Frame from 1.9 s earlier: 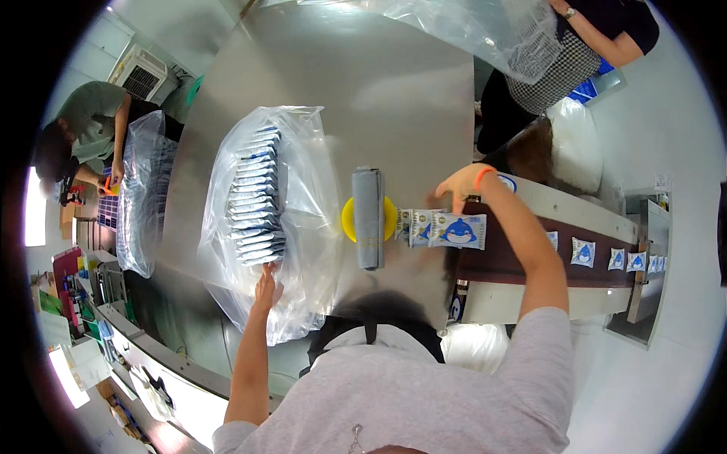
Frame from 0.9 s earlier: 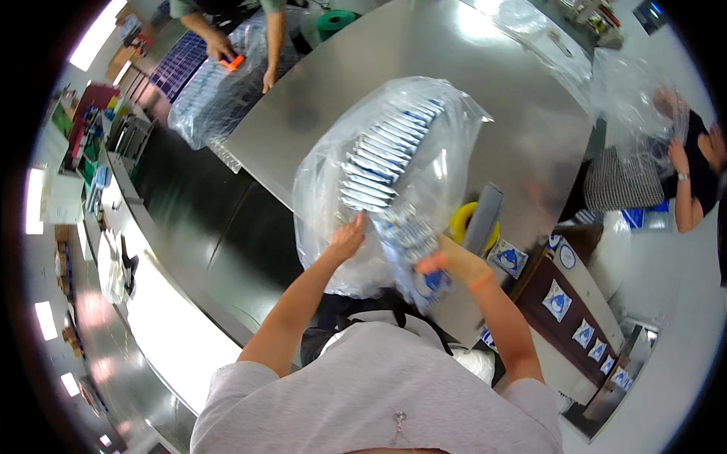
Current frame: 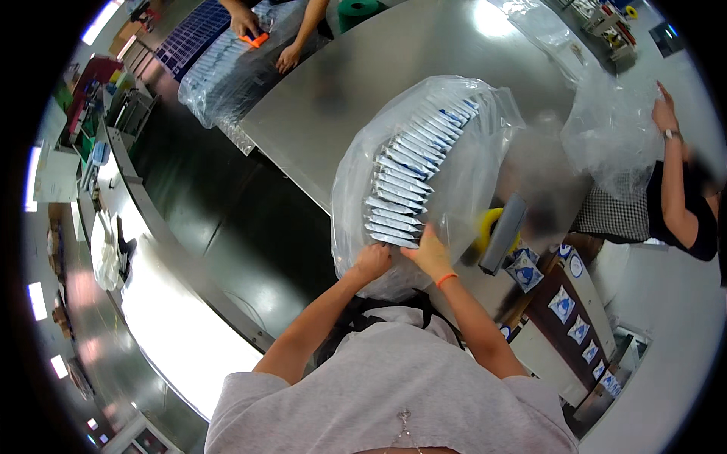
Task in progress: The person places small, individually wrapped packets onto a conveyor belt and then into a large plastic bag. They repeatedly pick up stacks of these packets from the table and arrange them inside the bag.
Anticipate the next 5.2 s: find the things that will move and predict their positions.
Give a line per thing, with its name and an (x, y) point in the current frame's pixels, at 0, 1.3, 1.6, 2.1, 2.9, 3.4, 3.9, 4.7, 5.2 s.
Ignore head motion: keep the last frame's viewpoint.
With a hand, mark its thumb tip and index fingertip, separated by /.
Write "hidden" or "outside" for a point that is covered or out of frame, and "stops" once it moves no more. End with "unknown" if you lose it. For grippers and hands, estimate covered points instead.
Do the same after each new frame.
stack of blue-and-white packets: (524, 270) (524, 270) (519, 272) (499, 284) (547, 298) (504, 302) (473, 286) (375, 240) (367, 234)
left hand: (387, 256)/(385, 253) (369, 241)/(374, 233) (370, 244)/(373, 235) (374, 243)/(380, 234) (366, 242)/(372, 235) (376, 243)/(380, 236) (384, 255)/(385, 242) (382, 290)/(377, 282) (379, 264)/(371, 265)
right hand: (400, 247)/(423, 222) (553, 310)/(561, 296) (519, 279)/(524, 256) (494, 294)/(501, 274) (536, 315)/(550, 288) (501, 323)/(515, 299) (482, 310)/(460, 268) (372, 249)/(373, 225) (401, 251)/(401, 239)

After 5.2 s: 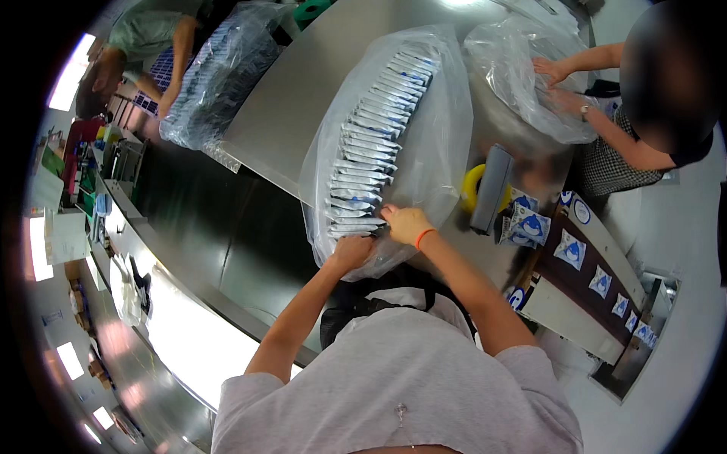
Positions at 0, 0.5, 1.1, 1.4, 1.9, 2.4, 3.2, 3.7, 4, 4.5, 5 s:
large clear plastic bag: (386, 153) (399, 141) (416, 147) (416, 147) (416, 147) (416, 147) (389, 147) (389, 149) (388, 146) (387, 134) (382, 134)
stack of blue-and-white packets: (354, 218) (355, 200) (359, 212) (359, 212) (359, 212) (359, 212) (359, 212) hidden hidden hidden hidden
stack of blue-and-white packets: (525, 225) (525, 225) (529, 236) (495, 251) (495, 282) (473, 284) (444, 222) (404, 212) (395, 214) (403, 202) (403, 202)
left hand: (372, 245)/(367, 247) (375, 223)/(367, 227) (441, 241)/(442, 234) (500, 254)/(483, 249) (482, 309)/(498, 254) (455, 305)/(478, 270) (419, 249)/(407, 226) (332, 250)/(320, 238) (353, 226)/(332, 216) (322, 242)/(319, 239) (497, 246)/(493, 246)
right hand: (392, 228)/(391, 216) (429, 227)/(425, 216) (544, 223)/(542, 209) (501, 249)/(501, 239) (489, 298)/(504, 263) (466, 301)/(483, 269) (449, 243)/(447, 214) (417, 227)/(408, 195) (403, 234)/(401, 198) (435, 230)/(441, 197) (518, 231)/(522, 218)

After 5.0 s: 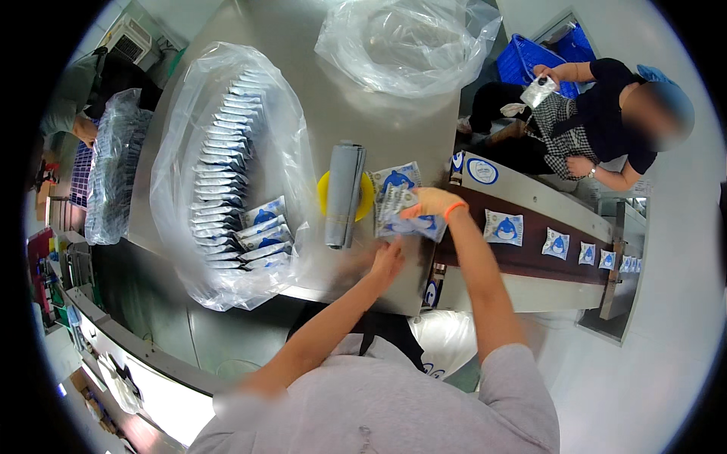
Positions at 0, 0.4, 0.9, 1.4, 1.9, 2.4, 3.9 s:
stack of blue-and-white packets: (265, 234) (265, 234) (274, 238) (273, 260) (268, 261) stops
stack of blue-and-white packets: (409, 216) (388, 256) (365, 286) (250, 224) (261, 233) (268, 228) (261, 223)
stack of blue-and-white packets: hidden hidden hidden (406, 209) (406, 209) (406, 209) (407, 244)
left hand: (393, 241)/(395, 241) (379, 269)/(386, 268) (275, 214)/(268, 208) (285, 268)/(280, 247) (276, 226)/(277, 213) (274, 237)/(274, 212) (409, 253)/(387, 216)
right hand: (405, 217)/(412, 200) (384, 279)/(403, 244) (368, 303)/(373, 261) (274, 239)/(263, 201) (267, 263)/(268, 241) (430, 243)/(432, 225) (402, 256)/(407, 229)

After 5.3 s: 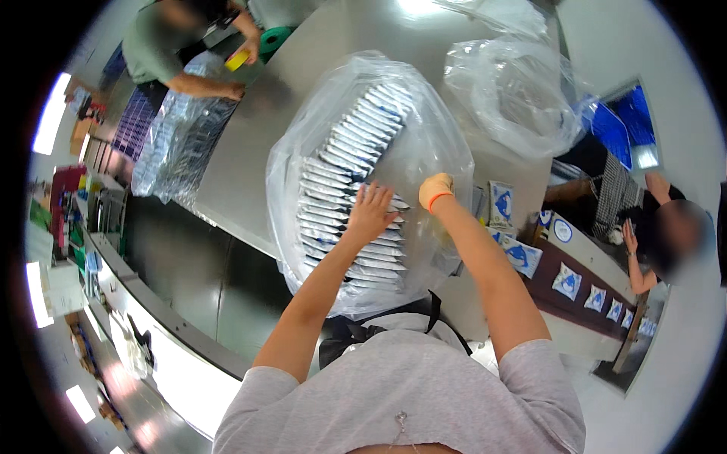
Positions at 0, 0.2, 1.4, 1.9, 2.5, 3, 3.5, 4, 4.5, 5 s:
stack of blue-and-white packets: (513, 252) (513, 252) (504, 261) (520, 220) (479, 312) (446, 297) (438, 180) (389, 174) (390, 174) (387, 165)
left hand: (396, 211)/(389, 186) (393, 212)/(389, 188) (488, 250)/(484, 251) (517, 208)/(496, 201) (458, 336)/(472, 294) (457, 334)/(458, 325) (247, 200)/(253, 194) (306, 161)/(313, 155) (291, 173)/(296, 169) (431, 277)/(434, 275)
right hand: (421, 196)/(425, 195) (427, 208)/(427, 201) (498, 260)/(495, 239) (515, 218)/(518, 203) (462, 329)/(483, 306) (439, 320)/(457, 298) (433, 219)/(449, 173) (394, 171)/(398, 150) (424, 173)/(421, 169) (539, 245)/(543, 230)

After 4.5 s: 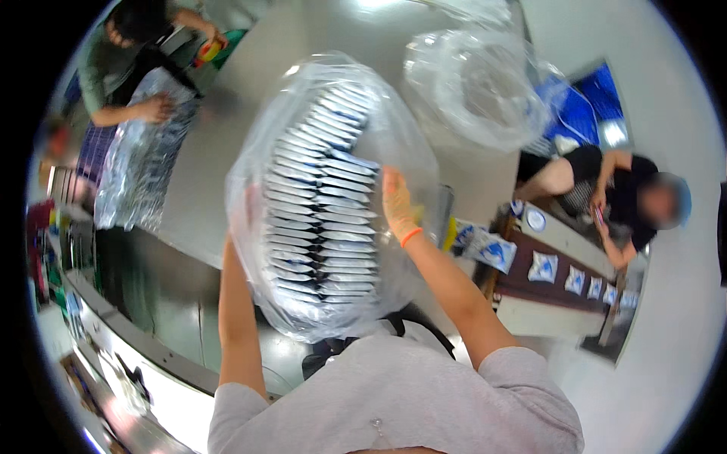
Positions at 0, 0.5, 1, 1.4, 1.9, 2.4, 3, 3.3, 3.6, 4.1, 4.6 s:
large clear plastic bag: (333, 199) (333, 202) (333, 202) (333, 202) (333, 202) (333, 202) (333, 202) (356, 183) (349, 166) (349, 174) (342, 195)
stack of blue-and-white packets: (486, 247) (486, 247) (458, 260) (435, 294) (455, 306) (426, 301) (386, 185) (388, 128) (349, 144) (346, 127) (350, 142)
left hand: (247, 195)/(253, 189) (406, 287)/(409, 283) (451, 274)/(445, 278) (429, 297)/(424, 292) (447, 331)/(446, 274) (420, 343)/(421, 330) (386, 104)/(410, 105) (402, 97)/(404, 95) (422, 76)/(425, 75) (406, 65)/(411, 67) (377, 75)/(400, 70)
right hand: (385, 177)/(382, 172) (512, 236)/(515, 220) (460, 268)/(464, 233) (441, 290)/(451, 266) (444, 321)/(464, 288) (423, 322)/(442, 293) (398, 211)/(394, 181) (387, 153)/(399, 120) (346, 162)/(348, 125) (349, 108)/(362, 113) (324, 161)/(336, 138)

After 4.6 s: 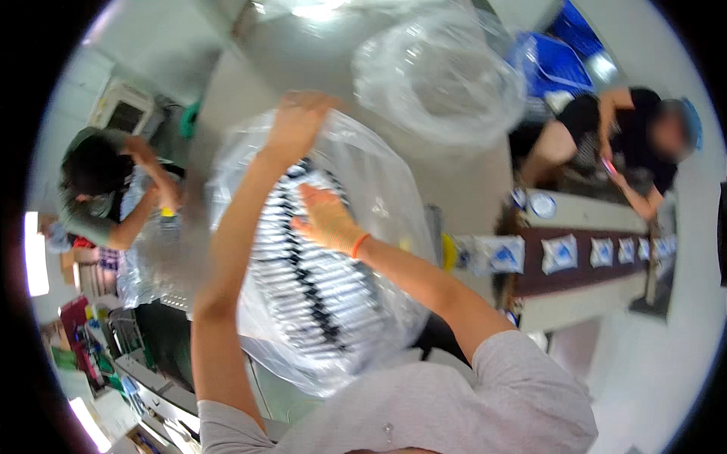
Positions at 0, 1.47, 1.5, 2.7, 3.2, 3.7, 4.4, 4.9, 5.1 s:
large clear plastic bag: (324, 250) (320, 251) (320, 251) (330, 231) (331, 235) (314, 227) (321, 223) (322, 223) (328, 231)
stack of blue-and-white packets: (491, 254) (456, 326) (455, 325) (314, 147) (314, 155) (300, 164) (297, 158) (287, 163) (287, 163)
left hand: (314, 124)/(336, 109) (439, 360)/(437, 347) (436, 360)/(433, 349) (316, 88)/(326, 85) (318, 104)/(329, 100) (266, 92)/(281, 80) (254, 93)/(273, 75) (384, 331)/(388, 311) (490, 311)/(492, 306)
right hand: (300, 220)/(306, 194) (459, 345)/(465, 311) (458, 343)/(465, 311) (328, 163)/(325, 127) (317, 163)/(316, 137) (292, 167)/(286, 151) (301, 150)/(307, 137) (435, 310)/(415, 295) (513, 245)/(498, 219)

